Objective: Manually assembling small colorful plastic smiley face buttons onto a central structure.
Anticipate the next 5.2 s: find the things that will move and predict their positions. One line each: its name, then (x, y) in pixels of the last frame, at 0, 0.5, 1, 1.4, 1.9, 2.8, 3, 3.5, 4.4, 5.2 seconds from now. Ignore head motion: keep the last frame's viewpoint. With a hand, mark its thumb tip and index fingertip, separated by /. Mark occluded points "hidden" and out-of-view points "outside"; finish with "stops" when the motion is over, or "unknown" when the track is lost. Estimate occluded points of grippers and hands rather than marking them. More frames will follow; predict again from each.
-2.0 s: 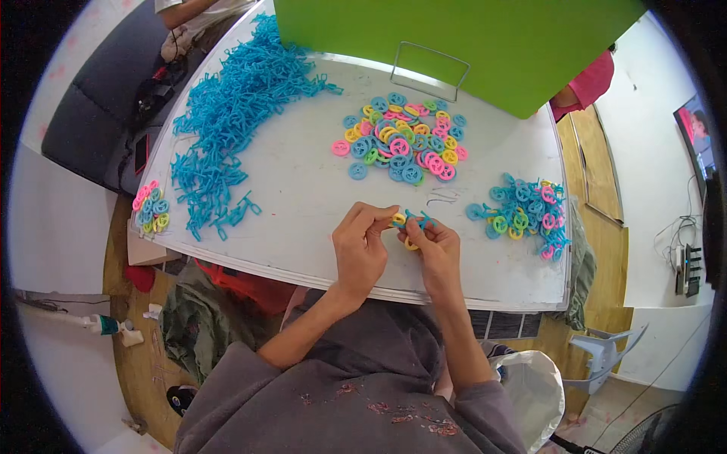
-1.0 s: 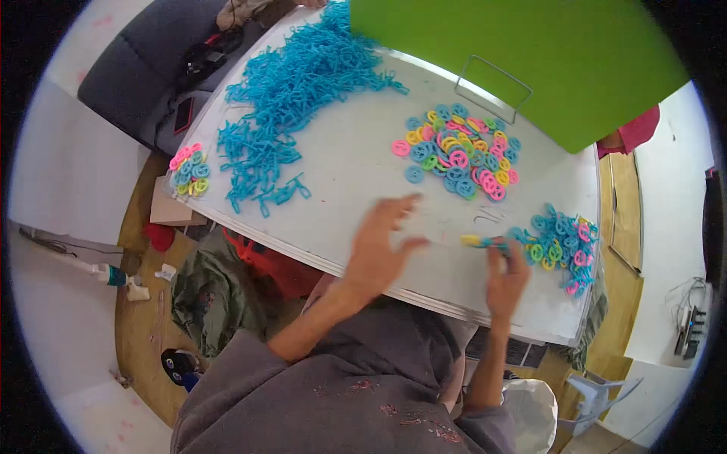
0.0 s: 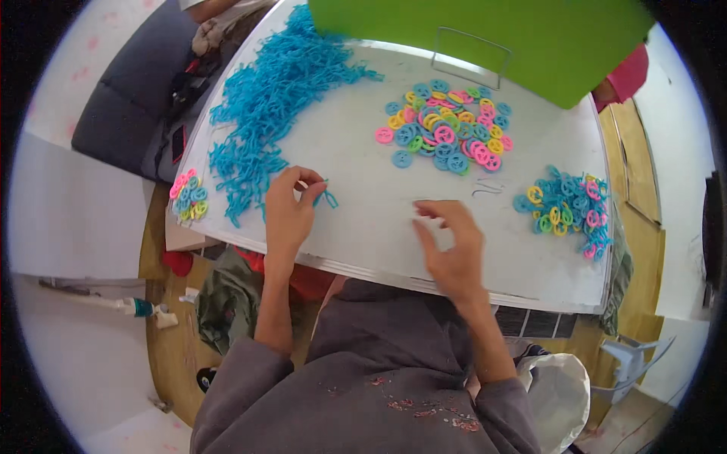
blue plastic bike frame: (323, 195) (419, 214) (456, 211) (458, 215) (452, 218) (450, 214) (449, 215) (452, 210) (468, 212) (463, 217)
light blue plastic wheel: (401, 159) (401, 159) (401, 163) (430, 205) (428, 211) (430, 208) (429, 210) (432, 211) (463, 236) (459, 241)
left hand: (322, 185)/(317, 179) (406, 210)/(404, 205) (397, 158)/(394, 150) (422, 202)/(419, 200) (420, 203)/(419, 204) (415, 203)/(423, 203) (416, 205)/(425, 202) (424, 217)/(432, 204) (393, 156)/(392, 144) (430, 207)/(438, 192)
right hand: (420, 222)/(424, 205) (415, 218)/(423, 204) (452, 211)/(460, 205) (449, 221)/(449, 212) (444, 224)/(444, 218) (445, 214)/(448, 214) (444, 216)/(448, 212) (453, 214)/(457, 199) (465, 211)/(461, 206) (452, 222)/(460, 198)

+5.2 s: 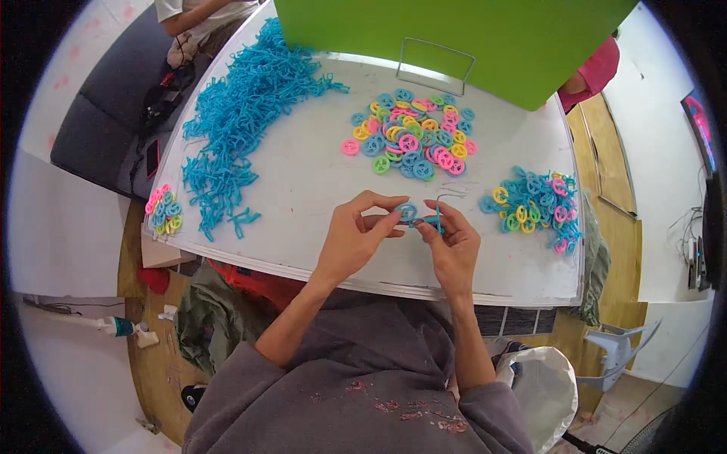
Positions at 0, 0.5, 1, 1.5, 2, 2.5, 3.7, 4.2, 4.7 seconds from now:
blue plastic bike frame: (428, 220) (426, 223) (422, 219) (420, 221) (424, 218) (424, 223) (425, 227) (498, 211) hidden
light blue plastic wheel: (426, 244) (425, 246) (420, 237) (417, 242) (421, 238) (421, 238) (427, 245) (500, 230) hidden
light blue plastic wheel: (406, 212) (406, 218) (399, 216) (403, 218) (405, 217) (407, 216) (408, 222) (487, 205) hidden
blue plastic bike frame: (243, 219) (243, 219) (243, 219) (243, 219) (243, 219) (243, 219) (243, 219) (267, 212) (295, 205)
left hand: (395, 212)/(402, 198) (397, 219)/(407, 204) (392, 218)/(401, 199) (395, 224)/(405, 200) (397, 224)/(408, 205) (400, 217)/(404, 203) (401, 225)/(410, 211) (286, 226)/(280, 207) (296, 215)/(294, 207)
right hand: (418, 226)/(425, 202) (416, 227)/(419, 205) (414, 223)/(423, 204) (411, 226)/(419, 210) (419, 220)/(424, 215) (421, 222)/(422, 217) (421, 229)/(424, 214) (499, 213)/(500, 202) (522, 199)/(527, 188)

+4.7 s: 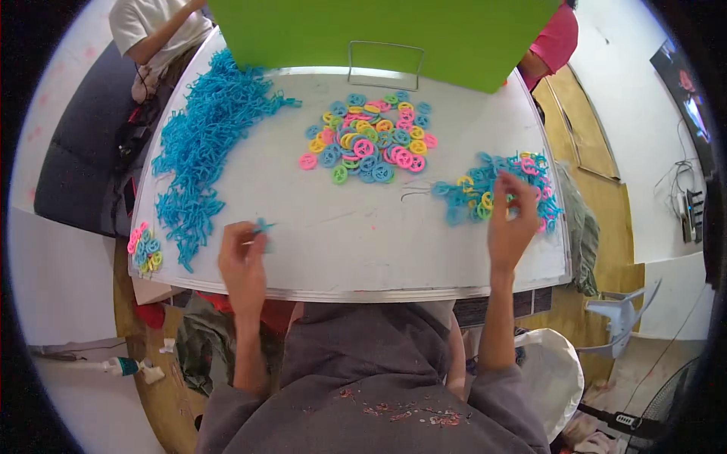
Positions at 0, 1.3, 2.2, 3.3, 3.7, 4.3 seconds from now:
blue plastic bike frame: (260, 227) (418, 221) (406, 225) (402, 226) (405, 219) (403, 218)
left hand: (265, 236)/(262, 229) (383, 218)/(382, 207) (368, 218)/(373, 214) (371, 224)/(378, 219) (372, 219)/(379, 215) (369, 226)/(378, 216)
right hand: (490, 186)/(494, 174) (415, 226)/(418, 215) (403, 232)/(404, 226) (400, 231)/(402, 226) (400, 225)/(401, 223) (403, 221)/(400, 223)

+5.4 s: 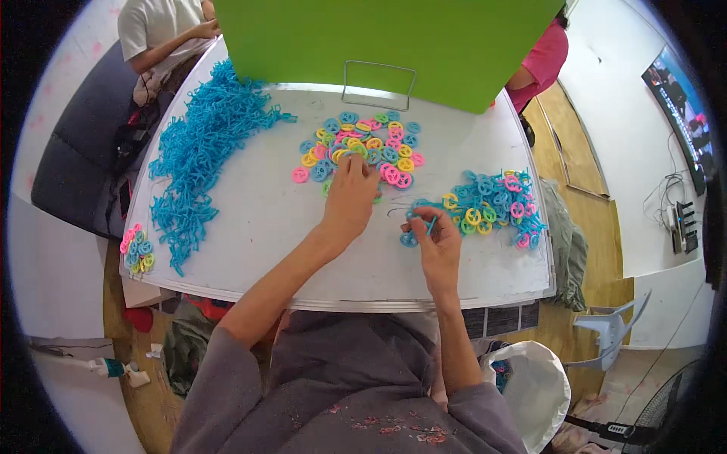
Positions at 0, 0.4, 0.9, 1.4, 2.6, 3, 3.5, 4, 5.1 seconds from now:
blue plastic bike frame: (421, 221) (412, 220) (397, 230) (390, 231) (384, 236) (388, 235) (382, 236) (440, 215) (435, 212)
light blue plastic wheel: (409, 238) (406, 237) (395, 252) (380, 250) (377, 256) (382, 261) (380, 256) (430, 230) (435, 231)
light blue plastic wheel: hidden (388, 215) (376, 229) (373, 225) (370, 229) (374, 230) (373, 234) (418, 206) (420, 205)
left hand: (372, 193)/(375, 180) (383, 215)/(378, 209) (365, 224)/(365, 221) (365, 224)/(365, 219) (363, 226)/(367, 219) (367, 229)/(371, 220) (360, 230)/(366, 223) (329, 232)/(329, 224) (313, 227)/(314, 221)
right hand: (416, 217)/(417, 209) (401, 228)/(406, 216) (387, 237)/(389, 228) (385, 233)/(386, 223) (383, 237)/(384, 229) (386, 234)/(384, 231) (383, 243)/(384, 226) (453, 218)/(451, 211) (351, 248)/(357, 211)

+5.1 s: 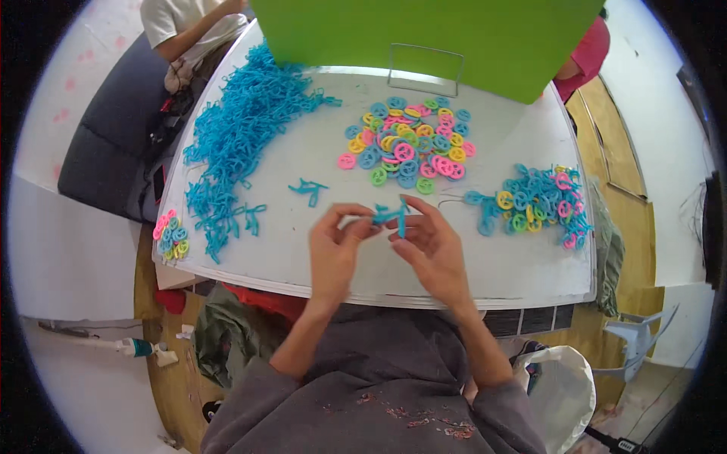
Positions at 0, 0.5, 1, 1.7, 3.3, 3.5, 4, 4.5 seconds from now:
blue plastic bike frame: (392, 216) (429, 235) (430, 228) (430, 227) (430, 226) (432, 223) (433, 224) (429, 209)
green plastic wheel: (378, 177) (378, 177) (378, 177) (390, 216) (409, 224) (410, 222) (410, 223) (420, 221)
left hand: (362, 218)/(363, 211) (402, 229)/(405, 225) (400, 221)/(407, 205) (387, 216)/(391, 212) (394, 223)/(401, 214) (396, 219)/(402, 212) (397, 220)/(403, 216) (410, 233)/(411, 223)
right hand: (401, 241)/(408, 202) (419, 240)/(419, 221) (428, 232)/(423, 226) (425, 235)/(427, 225) (420, 228)/(420, 231) (424, 224)/(424, 224) (425, 224)/(425, 224) (429, 223)/(431, 208)

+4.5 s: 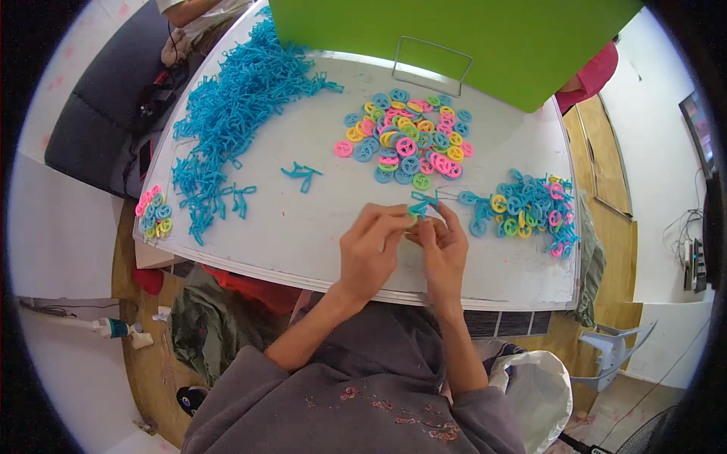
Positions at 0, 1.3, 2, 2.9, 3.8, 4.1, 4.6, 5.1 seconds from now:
blue plastic bike frame: (424, 204) (438, 217) (435, 229) (441, 230) (425, 229) (431, 240) (421, 227) (421, 228)
green plastic wheel: (413, 216) (433, 232) hidden (452, 249) (418, 247) (414, 248) stops
green plastic wheel: hidden (383, 180) (409, 225) (410, 227) (410, 220) (416, 228) (407, 217) (408, 214)
left hand: (403, 227)/(405, 217) (382, 181)/(385, 170) (408, 224)/(417, 217) (407, 225)/(412, 223) (400, 216)/(411, 210) (408, 224)/(414, 218) (399, 215)/(405, 210) (400, 214)/(404, 209)
right hand: (422, 219)/(425, 204) (431, 220)/(435, 214) (425, 234)/(436, 210) (428, 233)/(431, 225) (422, 228)/(423, 220) (426, 224)/(428, 218) (416, 227)/(418, 220) (418, 223)/(417, 217)

